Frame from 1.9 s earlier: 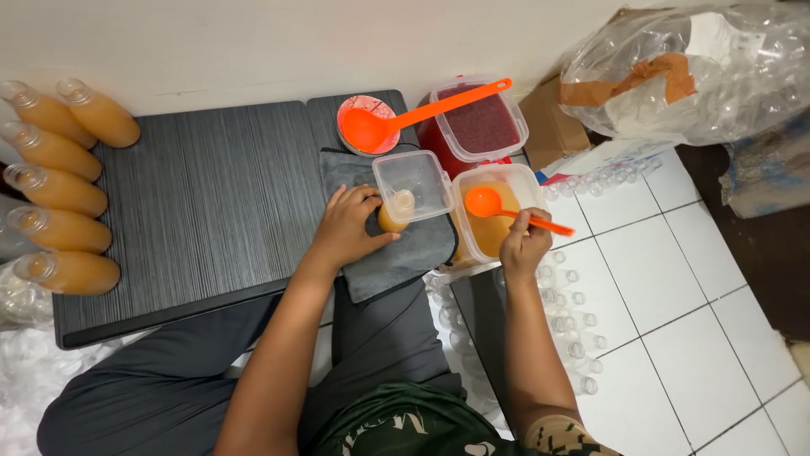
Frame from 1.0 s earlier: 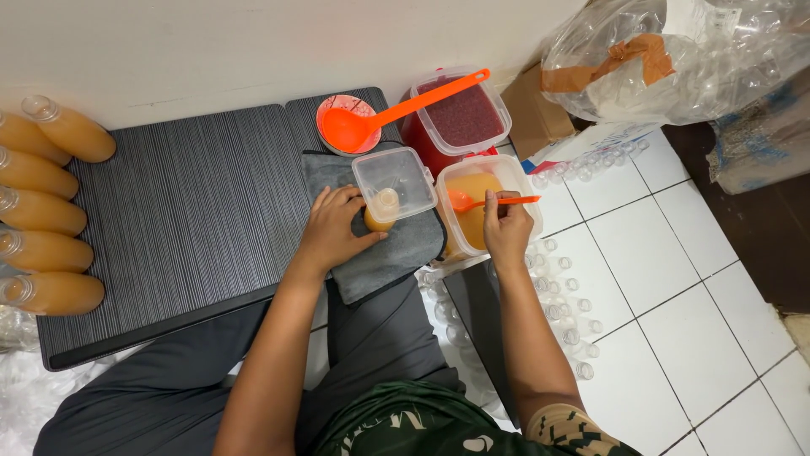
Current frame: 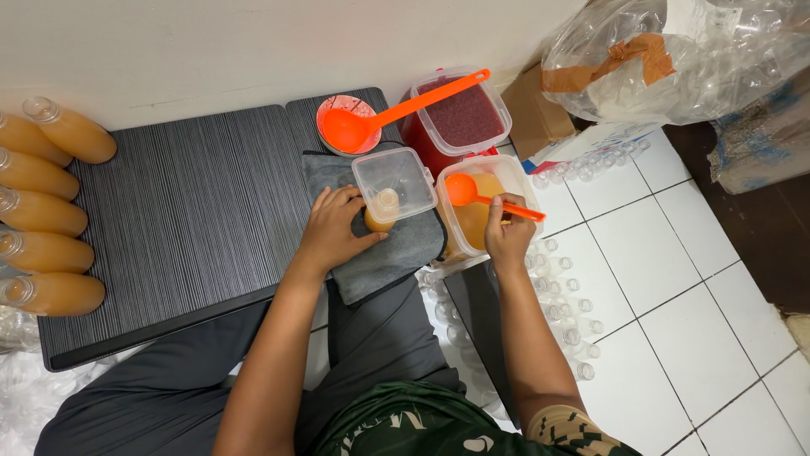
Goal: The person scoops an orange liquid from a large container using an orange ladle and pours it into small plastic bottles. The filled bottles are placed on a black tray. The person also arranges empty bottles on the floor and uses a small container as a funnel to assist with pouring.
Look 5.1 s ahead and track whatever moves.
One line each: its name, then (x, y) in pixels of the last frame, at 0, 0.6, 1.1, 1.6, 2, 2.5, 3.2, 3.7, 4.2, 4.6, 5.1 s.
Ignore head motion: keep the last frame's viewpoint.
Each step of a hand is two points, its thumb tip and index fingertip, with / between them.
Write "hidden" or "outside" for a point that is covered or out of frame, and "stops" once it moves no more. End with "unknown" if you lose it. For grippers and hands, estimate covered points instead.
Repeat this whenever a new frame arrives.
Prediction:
orange ladle: (487, 200) (528, 188) (467, 202) (445, 207) (451, 212) (522, 193) (491, 203) (487, 198) (486, 198) (492, 202) (485, 197)
right hand: (498, 196)/(496, 198) (557, 188)/(548, 190) (485, 210)/(487, 205) (460, 228)/(465, 218) (462, 241)/(464, 234) (544, 213)/(542, 205) (497, 191)/(497, 201) (495, 191)/(495, 196) (494, 193)/(495, 195) (503, 195)/(501, 199) (491, 193)/(492, 195)

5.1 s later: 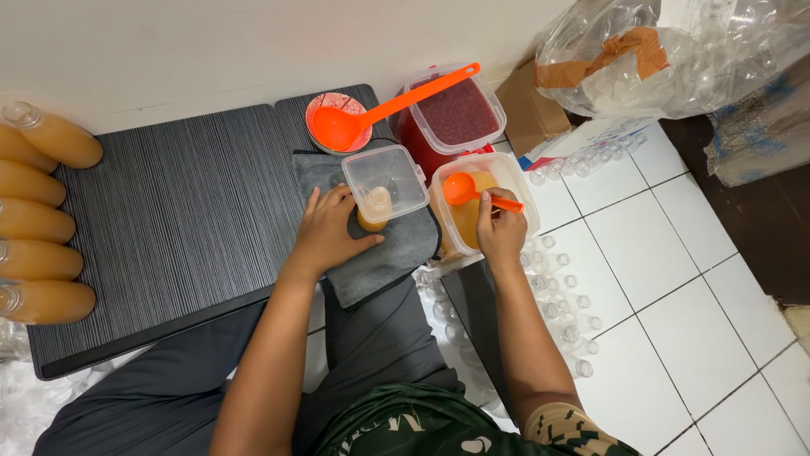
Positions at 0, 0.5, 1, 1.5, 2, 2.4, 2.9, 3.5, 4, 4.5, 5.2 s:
orange ladle: (480, 195) (482, 197) (499, 197) (503, 190) (449, 199) (439, 206) (439, 214) (509, 206) (479, 199) stops
right hand: (486, 191)/(487, 193) (491, 193)/(489, 194) (520, 195)/(513, 197) (531, 193)/(527, 191) (462, 207)/(470, 200) (451, 220)/(457, 214) (451, 234)/(456, 227) (524, 208)/(522, 217) (485, 194)/(486, 199) stops

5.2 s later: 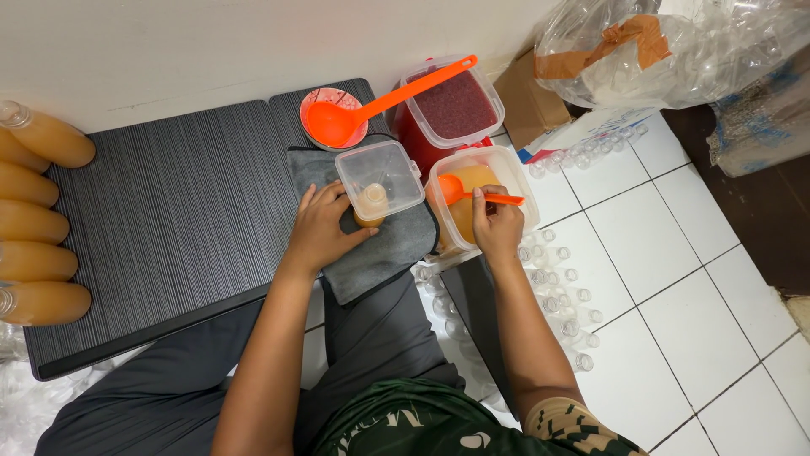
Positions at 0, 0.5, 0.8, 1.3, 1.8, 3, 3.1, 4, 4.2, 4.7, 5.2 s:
orange ladle: (475, 195) (480, 197) (481, 196) (489, 197) (514, 186) (442, 199) (440, 199) (439, 208) (437, 210) (508, 193) (479, 187)
right hand: (478, 190)/(479, 193) (487, 190)/(485, 193) (488, 191)/(487, 193) (499, 192)/(497, 196) (536, 185)/(534, 189) (456, 206)/(460, 202) (454, 207)/(459, 203) (450, 227)/(452, 220) (446, 228)/(446, 223) (529, 188)/(520, 191) (487, 180)/(486, 182)

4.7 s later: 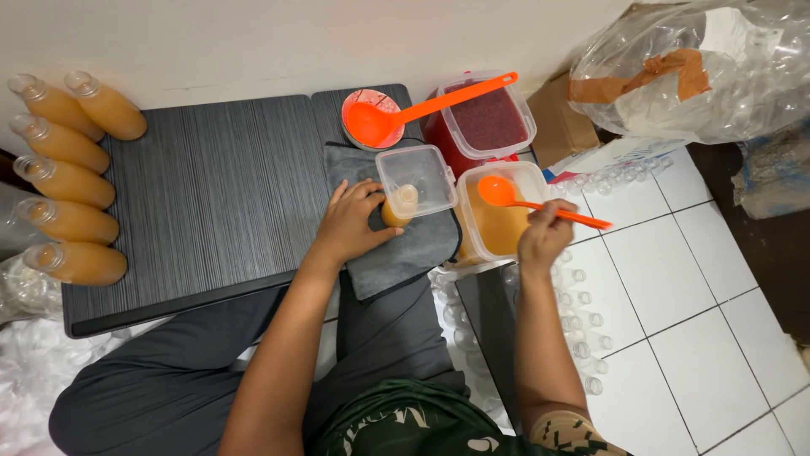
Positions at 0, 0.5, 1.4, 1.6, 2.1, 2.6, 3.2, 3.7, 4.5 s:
orange ladle: (534, 206) (506, 197) (515, 203) (523, 205) (546, 193) (479, 200) (479, 199) (479, 209) (521, 210)
right hand: (556, 203)/(546, 206) (515, 191)/(514, 193) (529, 195)/(523, 198) (544, 200)/(535, 203) (578, 198)/(567, 193) (504, 212)/(505, 205) (500, 221)/(503, 213) (494, 233)/(496, 223) (536, 204)/(532, 211)

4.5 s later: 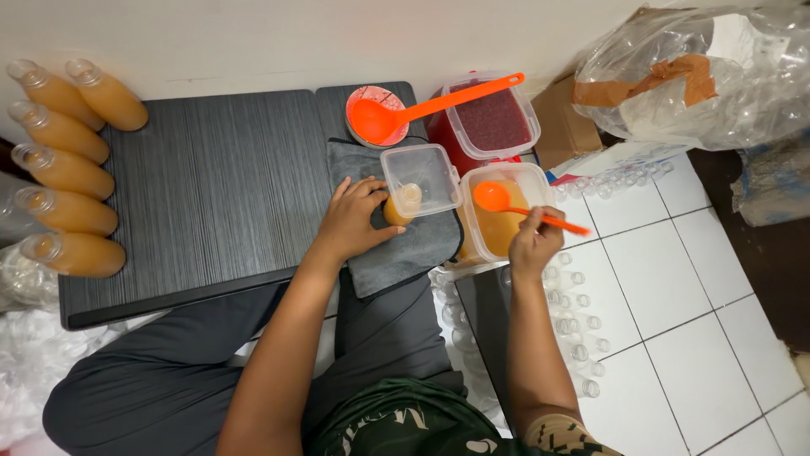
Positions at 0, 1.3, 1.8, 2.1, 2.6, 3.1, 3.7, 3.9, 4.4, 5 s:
orange ladle: (524, 212) (506, 203) (531, 207) (553, 203) (491, 206) (482, 206) (486, 209) (508, 158) (424, 128) (420, 135)
right hand: (540, 206)/(535, 213) (514, 197)/(513, 201) (550, 205)/(543, 210) (578, 204)/(573, 206) (507, 218)/(510, 214) (495, 224)/(498, 216) (501, 234)/(503, 224) (541, 184)/(538, 170) (441, 125)/(436, 120) (462, 159)/(441, 164)

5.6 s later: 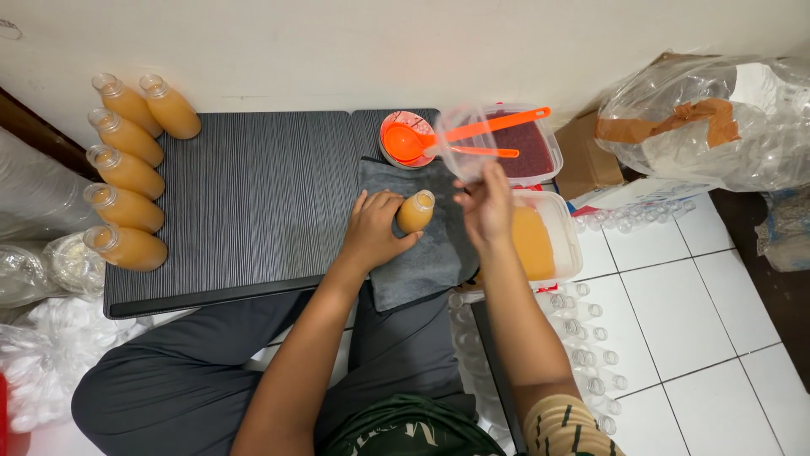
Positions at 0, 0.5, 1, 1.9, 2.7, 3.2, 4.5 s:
clear square funnel container: (464, 143) (422, 144) stops
small plastic juice bottle: (415, 213) (414, 213) (415, 211) (292, 200) (174, 142) stops
left hand: (417, 238)/(406, 205) (417, 237)/(405, 205) (419, 238)/(405, 205) (41, 180)/(39, 162) (58, 142)/(111, 127) (66, 135)/(113, 123) (71, 129)/(114, 119)
right hand: (487, 162)/(479, 168) (439, 169)/(433, 167) (413, 221)/(429, 186) (286, 219)/(294, 178) (182, 168)/(193, 125) (187, 163)/(197, 121) (194, 158)/(208, 125)

